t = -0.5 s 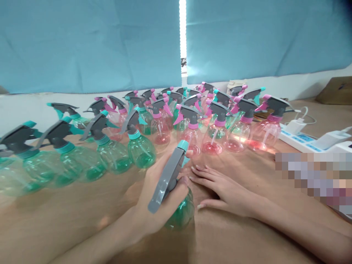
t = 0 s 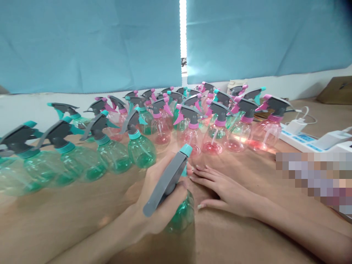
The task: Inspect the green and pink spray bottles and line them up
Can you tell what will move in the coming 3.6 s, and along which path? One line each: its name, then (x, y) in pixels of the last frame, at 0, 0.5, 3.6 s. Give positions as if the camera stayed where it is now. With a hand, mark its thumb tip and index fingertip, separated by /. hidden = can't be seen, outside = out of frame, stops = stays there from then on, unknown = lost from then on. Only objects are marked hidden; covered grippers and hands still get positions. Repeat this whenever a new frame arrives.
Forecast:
left hand: (184, 182)/(186, 182) (186, 179)/(191, 175) (182, 180)/(191, 168)

